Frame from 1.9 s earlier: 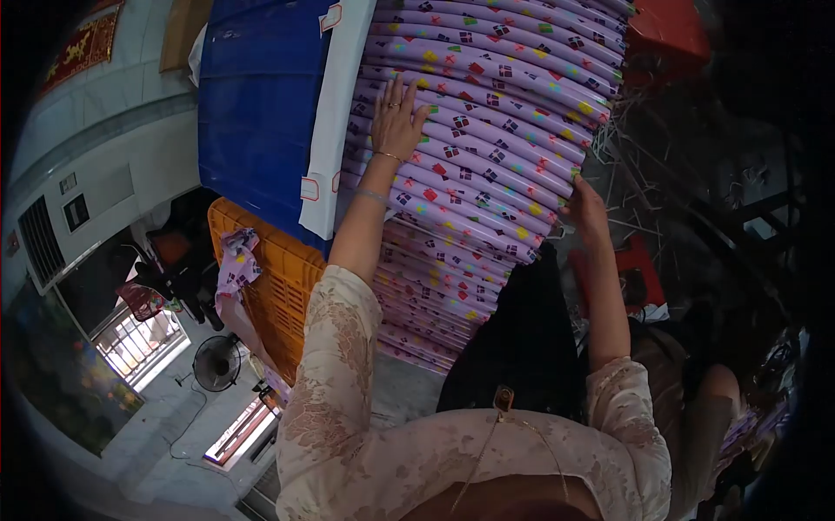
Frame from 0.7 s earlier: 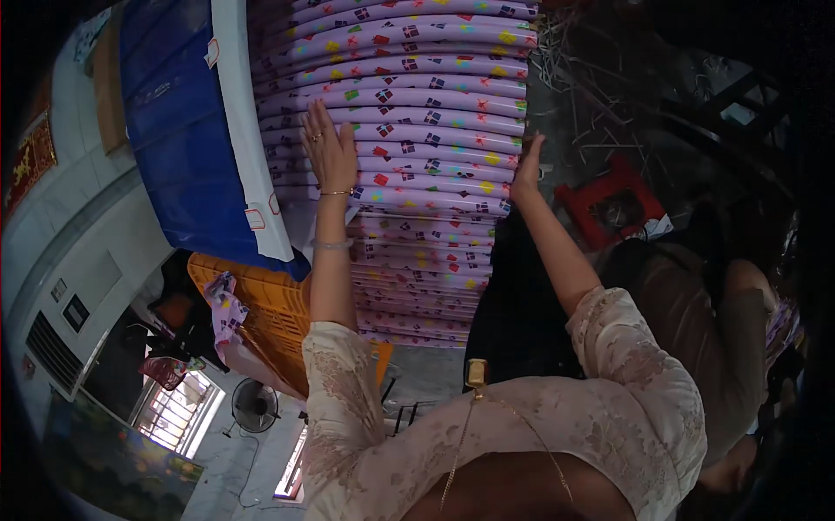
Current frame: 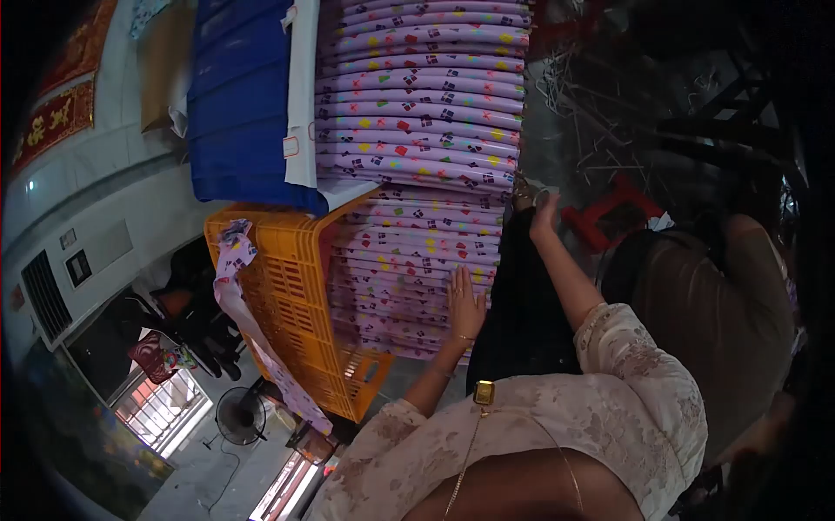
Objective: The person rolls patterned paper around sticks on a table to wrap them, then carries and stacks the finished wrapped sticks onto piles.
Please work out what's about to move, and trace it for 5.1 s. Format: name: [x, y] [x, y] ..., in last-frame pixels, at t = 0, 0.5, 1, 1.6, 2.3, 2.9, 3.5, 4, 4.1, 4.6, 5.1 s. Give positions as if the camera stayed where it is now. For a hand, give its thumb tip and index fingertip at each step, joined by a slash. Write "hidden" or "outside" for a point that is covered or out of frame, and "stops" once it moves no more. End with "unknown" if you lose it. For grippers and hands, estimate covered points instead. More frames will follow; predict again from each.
left hand: [483, 290]/[464, 266] [447, 329]/[421, 311] [321, 150]/[280, 135] [332, 149]/[289, 132] [329, 148]/[286, 132] unknown
right hand: [562, 194]/[546, 190] [558, 226]/[538, 221] [542, 145]/[522, 144] [533, 146]/[513, 150] [546, 94]/[524, 99] [541, 41]/[548, 36] [519, 48]/[513, 28] [512, 66]/[508, 51] [512, 67]/[508, 54] outside [516, 0]/outside

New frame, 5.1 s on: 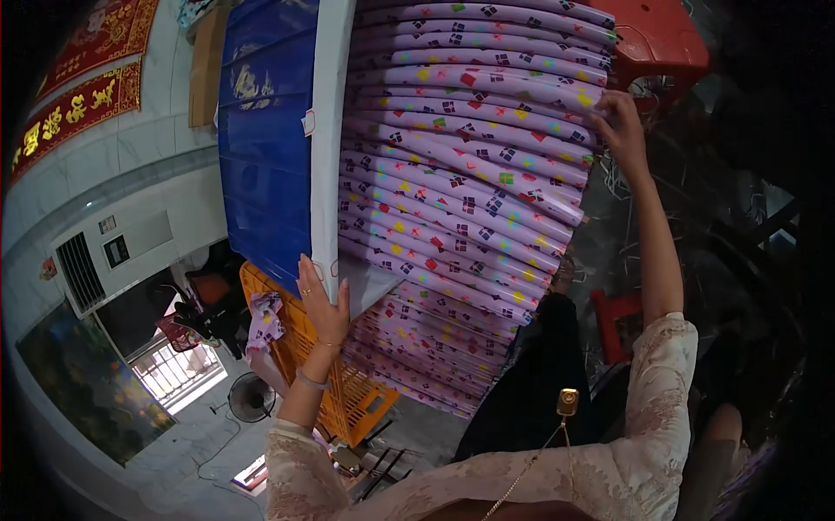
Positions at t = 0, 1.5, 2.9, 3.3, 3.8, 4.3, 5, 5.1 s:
right hand: [598, 115]/[603, 101] [580, 114]/[584, 92] [605, 42]/[615, 33] [600, 51]/[606, 38] [575, 37]/[607, 30] [563, 34]/[606, 35] [611, 42]/[621, 36] [617, 50]/[626, 44]

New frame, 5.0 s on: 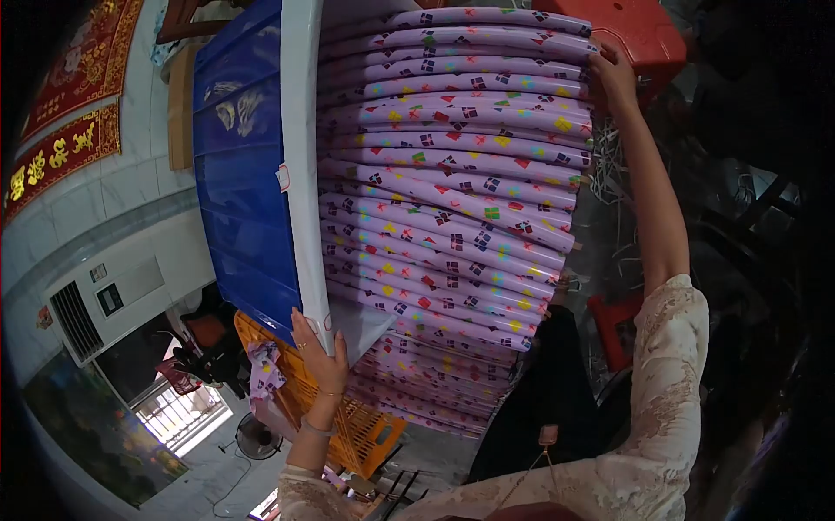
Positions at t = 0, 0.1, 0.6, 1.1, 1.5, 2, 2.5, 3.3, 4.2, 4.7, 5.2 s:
right hand: [589, 51]/[598, 42] [595, 58]/[604, 51] [583, 83]/[592, 85] [583, 90]/[584, 77] [589, 75]/[587, 75] [589, 81]/[596, 80] [568, 100]/[577, 82] [542, 108]/[541, 86] [543, 103]/[535, 76] [620, 93]/[607, 82] [485, 220]/[478, 193]

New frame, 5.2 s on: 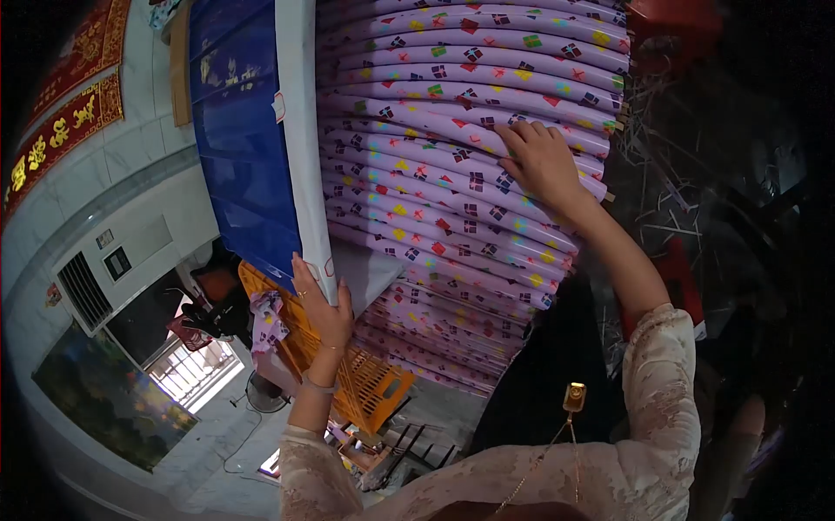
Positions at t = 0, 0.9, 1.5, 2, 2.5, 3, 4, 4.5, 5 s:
right hand: [510, 159]/[502, 128] [501, 170]/[491, 145] [495, 243]/[488, 222] [471, 430]/[466, 424] [524, 431]/[531, 423] [559, 465]/[564, 460] [628, 517]/[634, 512] [649, 507]/[651, 500] [647, 504]/[648, 500]

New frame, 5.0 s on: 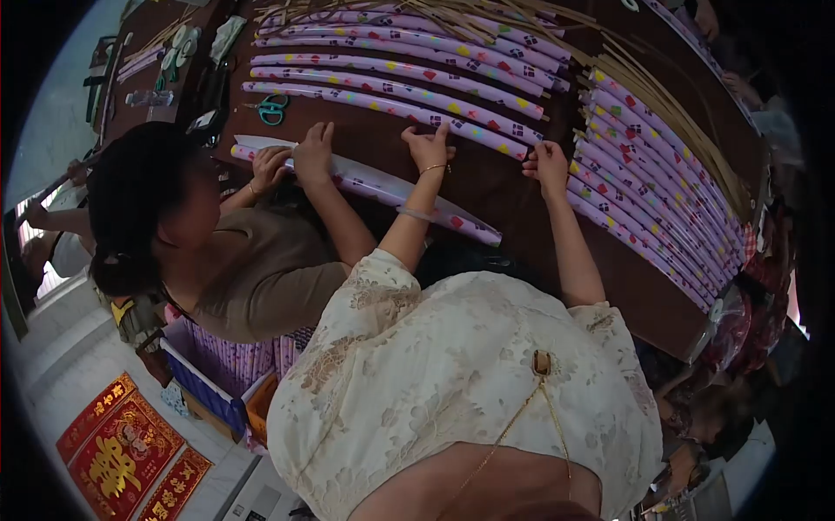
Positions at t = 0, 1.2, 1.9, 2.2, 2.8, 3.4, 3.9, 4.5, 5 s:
left hand: [448, 127]/[416, 127] [442, 129]/[417, 124] [439, 131]/[411, 122] [462, 133]/[441, 104] [427, 103]/[401, 81] stops
right hand: [538, 142]/[536, 144] [526, 146]/[522, 153] [530, 148]/[526, 152] [530, 148]/[524, 152] [532, 145]/[527, 151] [535, 112]/[540, 103] [531, 127]/[539, 110] [527, 127]/[533, 117] [532, 119]/[536, 123]

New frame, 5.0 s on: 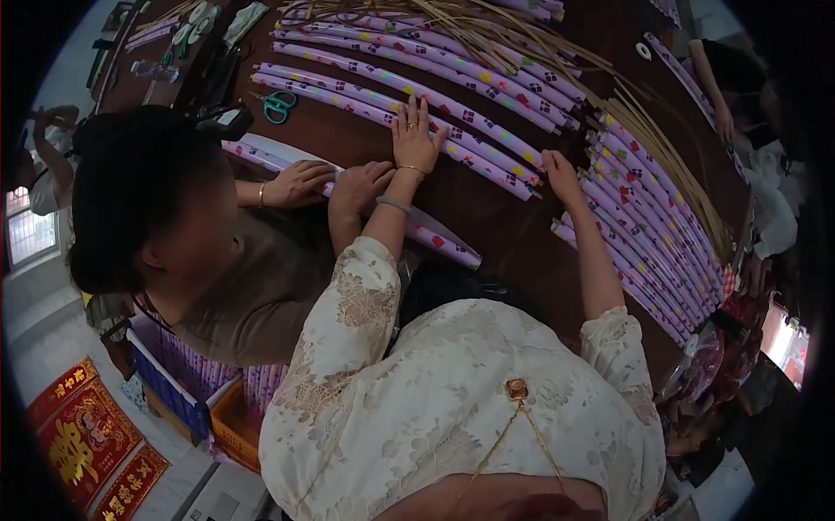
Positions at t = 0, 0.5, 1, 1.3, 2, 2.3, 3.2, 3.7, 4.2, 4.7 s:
right hand: [542, 153]/[543, 157] [549, 144]/[546, 163] [543, 151]/[543, 158] [540, 161]/[540, 162] [552, 172]/[549, 172] [554, 178]/[543, 180] [545, 188]/[547, 174] [539, 189]/[538, 174] [534, 183]/[535, 172] [536, 188]/[540, 181]

